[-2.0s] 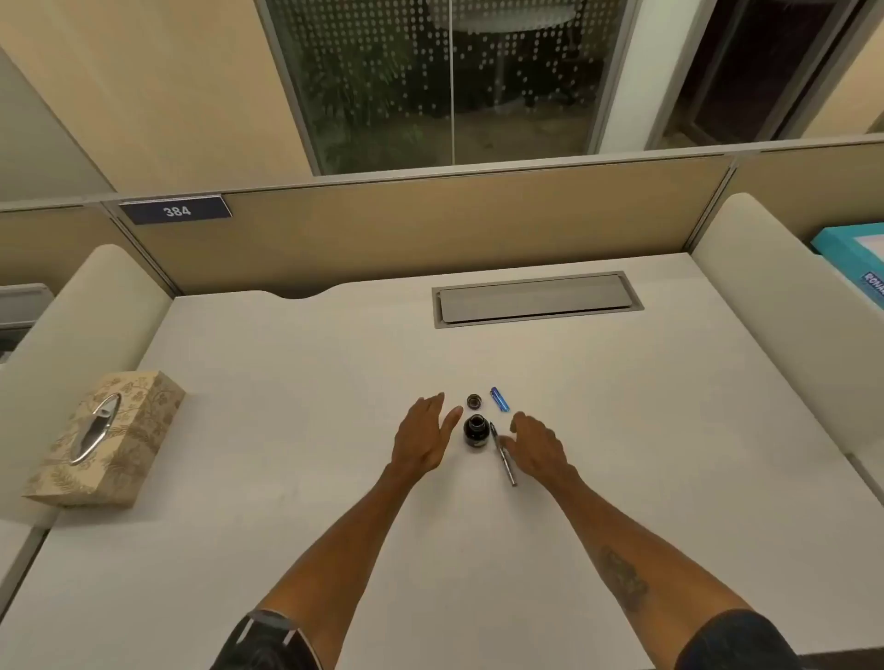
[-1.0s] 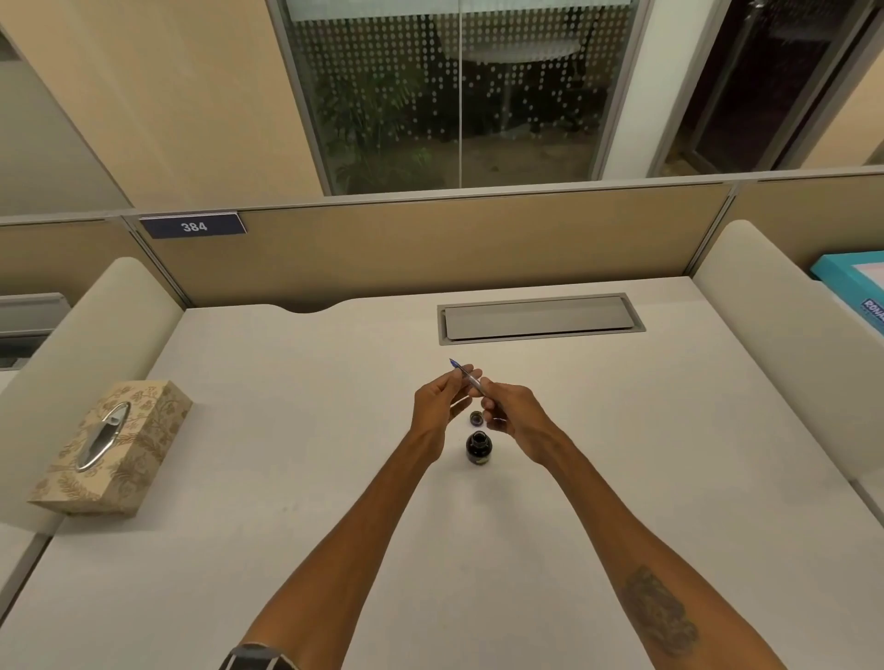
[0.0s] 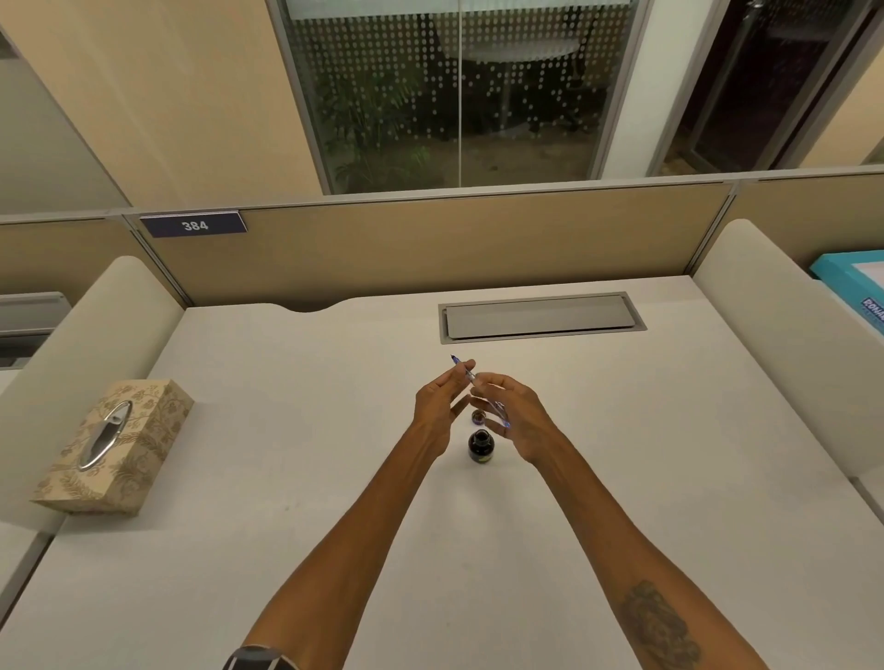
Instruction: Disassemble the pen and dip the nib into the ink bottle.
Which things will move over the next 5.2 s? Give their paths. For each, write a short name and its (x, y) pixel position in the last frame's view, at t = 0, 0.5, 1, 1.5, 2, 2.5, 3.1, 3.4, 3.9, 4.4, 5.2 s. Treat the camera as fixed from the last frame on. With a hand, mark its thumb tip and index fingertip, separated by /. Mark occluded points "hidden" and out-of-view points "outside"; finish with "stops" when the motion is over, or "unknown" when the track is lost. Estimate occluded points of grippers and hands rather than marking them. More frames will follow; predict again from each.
pen nib section with ink converter: (463, 369) (464, 368) (465, 365) (466, 369) (458, 372) (467, 376) (486, 384) (504, 398) (495, 420) (486, 424) (486, 426)
silver pen barrel with blue end: (493, 406) (493, 403) (494, 399) (492, 402) (498, 429) (524, 420) (538, 416) (557, 394) (531, 404) (507, 412) (507, 410)
left hand: (464, 373)/(473, 369) (462, 372)/(471, 369) (463, 367)/(471, 367) (462, 368)/(471, 368) (446, 364)/(456, 364) (451, 372)/(463, 367) (473, 392)/(477, 385) (452, 419)/(448, 404) (474, 447)/(468, 423) (486, 441)/(482, 424) (485, 434)/(482, 426)
right hand: (479, 380)/(473, 385) (477, 379)/(470, 386) (477, 380)/(471, 383) (480, 380)/(471, 388) (485, 401)/(476, 401) (500, 395)/(496, 397) (522, 388)/(518, 387) (536, 386)/(532, 388) (511, 403)/(508, 410) (494, 411)/(494, 414) (492, 411)/(493, 408)

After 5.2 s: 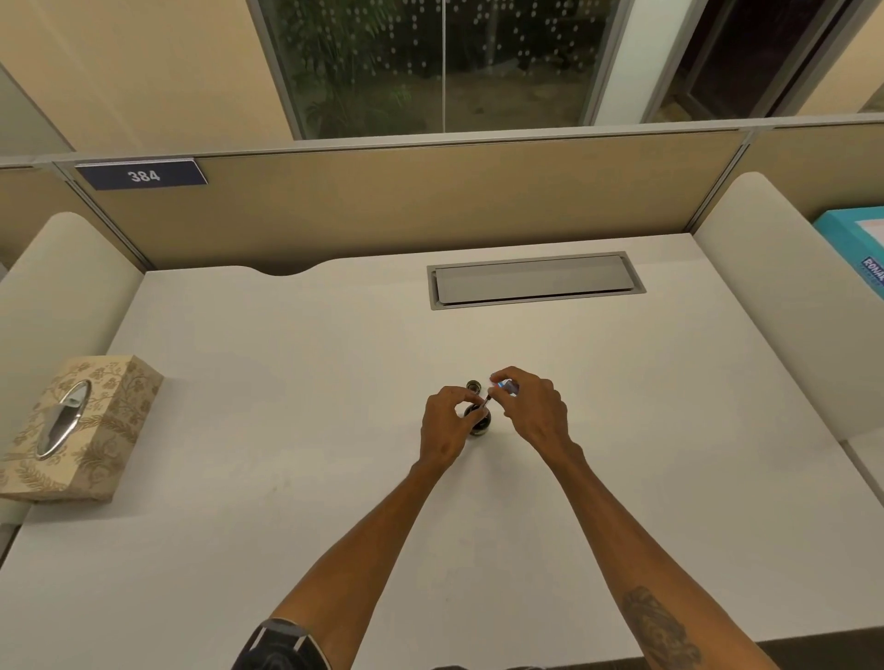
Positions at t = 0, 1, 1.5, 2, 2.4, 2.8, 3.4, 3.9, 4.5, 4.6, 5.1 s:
right hand: (493, 387)/(493, 384) (499, 387)/(499, 388) (498, 387)/(500, 390) (500, 383)/(503, 395) (489, 383)/(502, 392) (491, 386)/(499, 393) (499, 382)/(502, 393) stops

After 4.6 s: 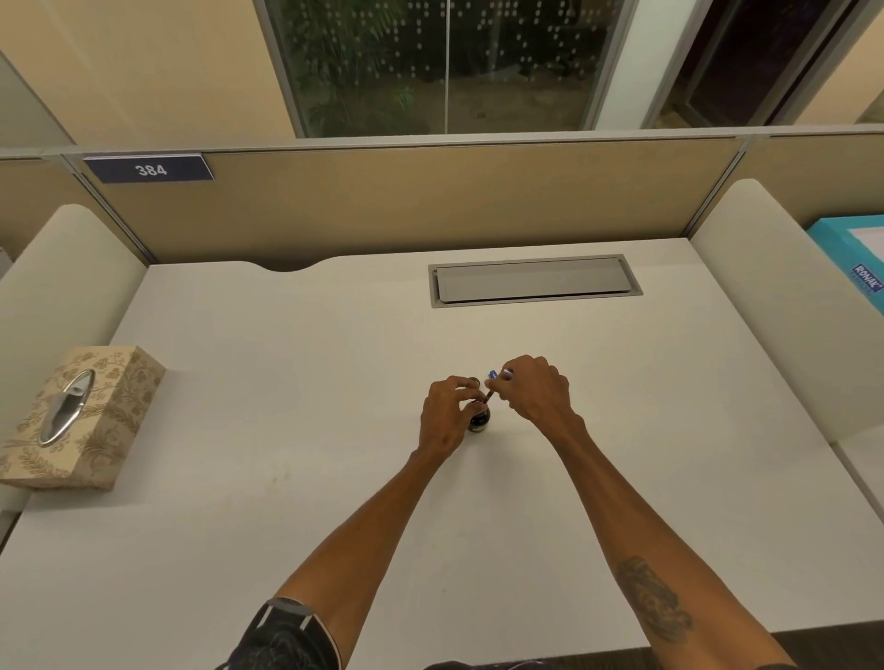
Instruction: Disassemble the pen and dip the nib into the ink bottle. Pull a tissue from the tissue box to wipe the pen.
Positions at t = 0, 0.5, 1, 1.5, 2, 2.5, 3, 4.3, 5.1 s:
pen nib section with ink converter: (488, 397) (488, 398) (488, 397) (491, 396) (497, 395) (509, 387) (480, 373) (268, 410) (67, 445)
silver pen barrel with blue end: (506, 374) (506, 376) (506, 377) (513, 374) (526, 376) (564, 413) (526, 423) (354, 382) (130, 376)
left hand: (481, 405)/(482, 398) (480, 406)/(481, 399) (484, 410)/(483, 395) (481, 422)/(476, 394) (479, 419)/(469, 394) (478, 404)/(455, 380) (482, 375)/(486, 369) (267, 401)/(264, 393) (66, 432)/(72, 429)
right hand: (493, 381)/(506, 397) (501, 384)/(502, 395) (496, 381)/(495, 387) (505, 375)/(504, 383) (517, 377)/(514, 385) (540, 390)/(537, 389) (501, 388)/(497, 389) (316, 355)/(307, 359) (110, 381)/(115, 392)

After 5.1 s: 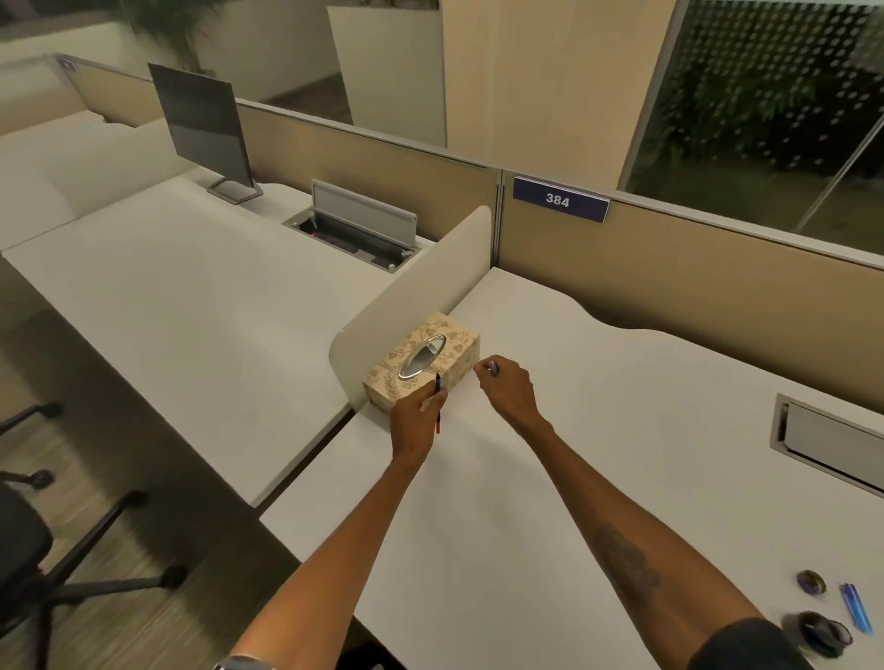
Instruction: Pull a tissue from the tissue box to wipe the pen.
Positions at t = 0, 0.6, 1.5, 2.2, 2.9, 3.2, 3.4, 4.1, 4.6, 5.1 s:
pen nib section with ink converter: (438, 401) (425, 382) (423, 378) (426, 382) (431, 384) (431, 395) (432, 394) (580, 417) (716, 486) (782, 466)
silver pen barrel with blue end: (493, 369) (444, 344) (438, 339) (458, 322) (471, 301) (501, 263) (548, 275) (787, 353) (852, 415) outside
white tissue: hidden (424, 353) (420, 350) (425, 343) (429, 336) (439, 304) (472, 302) (664, 358) (730, 449) (821, 501)
left hand: (442, 390)/(447, 391) (426, 375)/(432, 377) (429, 377)/(423, 368) (433, 383)/(426, 371) (437, 384)/(436, 381) (437, 384)/(436, 376) (437, 380)/(438, 368) (583, 407)/(593, 401) (741, 480)/(732, 457) (795, 474)/(798, 452)
right hand: (480, 366)/(475, 375) (437, 351)/(439, 341) (439, 333)/(433, 332) (451, 319)/(448, 317) (465, 298)/(457, 298) (492, 261)/(486, 258) (534, 273)/(529, 260) (760, 356)/(750, 325) (815, 404)/(798, 388) outside/(877, 452)

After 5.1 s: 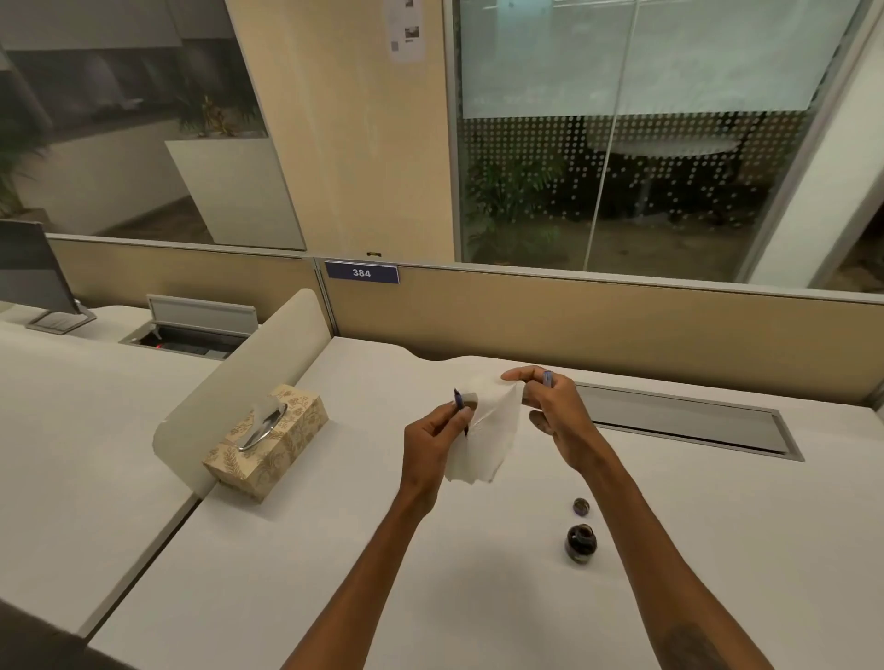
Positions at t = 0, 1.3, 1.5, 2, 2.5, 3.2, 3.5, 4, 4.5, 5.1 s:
pen nib section with ink converter: (461, 412) (568, 425) (569, 418) (574, 403) (570, 402) (602, 428) (598, 428) (597, 425) (603, 433) (596, 424)
silver pen barrel with blue end: (548, 380) (664, 422) (680, 416) (688, 424) (686, 426) (674, 411) (672, 413) (671, 416) (668, 411) (667, 407)
white tissue: (486, 427) (617, 442) (622, 431) (633, 418) (627, 414) (625, 417) (624, 411) stops
left hand: (467, 414)/(469, 400) (571, 412)/(575, 404) (572, 404)/(574, 398) (574, 388)/(586, 387) (575, 389)/(584, 386) (612, 419)/(607, 401) (606, 415)/(604, 405) (599, 411)/(603, 402) (610, 412)/(615, 407) (611, 403)/(604, 394)
right hand: (525, 389)/(504, 385) (634, 410)/(626, 401) (647, 408)/(634, 398) (658, 398)/(650, 384) (649, 400)/(646, 393) (636, 392)/(639, 389) (645, 397)/(624, 395) (636, 405)/(619, 387) (629, 400)/(611, 395) (624, 392)/(620, 389)

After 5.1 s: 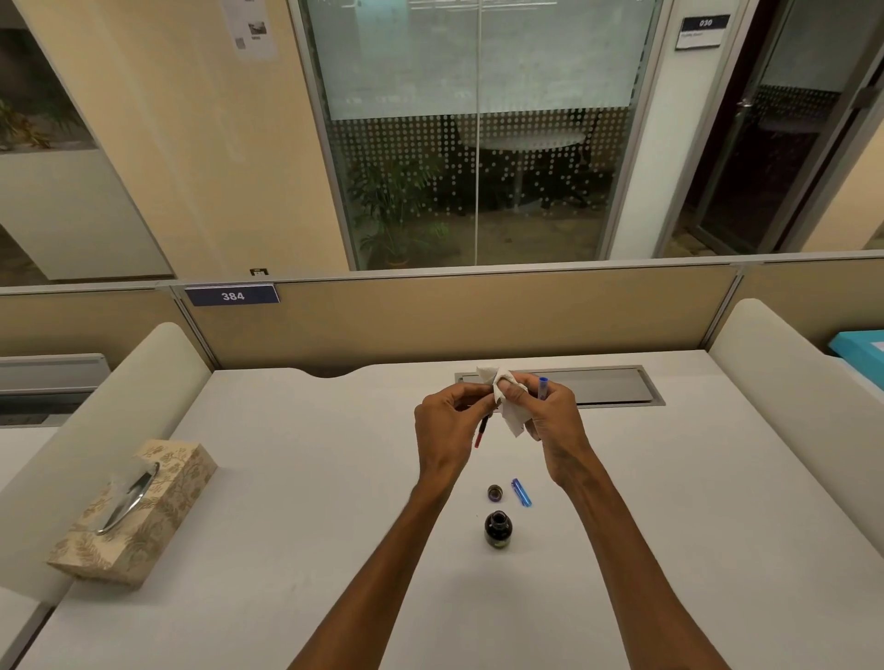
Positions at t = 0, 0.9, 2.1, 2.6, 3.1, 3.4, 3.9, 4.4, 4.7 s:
pen nib section with ink converter: (485, 417) (503, 417) (496, 412) (494, 413) (486, 404) (484, 401) (511, 410) (509, 407) (461, 390)
silver pen barrel with blue end: (543, 388) (550, 387) (573, 389) (549, 390) (583, 389) (584, 393) (581, 396) (555, 401) (527, 434)
white tissue: (508, 398) (520, 392) (528, 397) (523, 407) (538, 404) (537, 389) (532, 374) (503, 390) (453, 384)
left hand: (495, 394)/(488, 386) (504, 398)/(511, 393) (507, 402)/(495, 392) (507, 401)/(494, 397) (488, 390)/(481, 381) (487, 389)/(480, 379) (513, 402)/(513, 387) (501, 394)/(502, 380) (456, 381)/(455, 373)
right hand: (505, 381)/(502, 379) (514, 378)/(513, 379) (532, 378)/(537, 368) (510, 389)/(514, 376) (538, 384)/(538, 372) (538, 399)/(537, 369) (540, 377)/(534, 368) (513, 391)/(506, 393) (516, 406)/(508, 409)

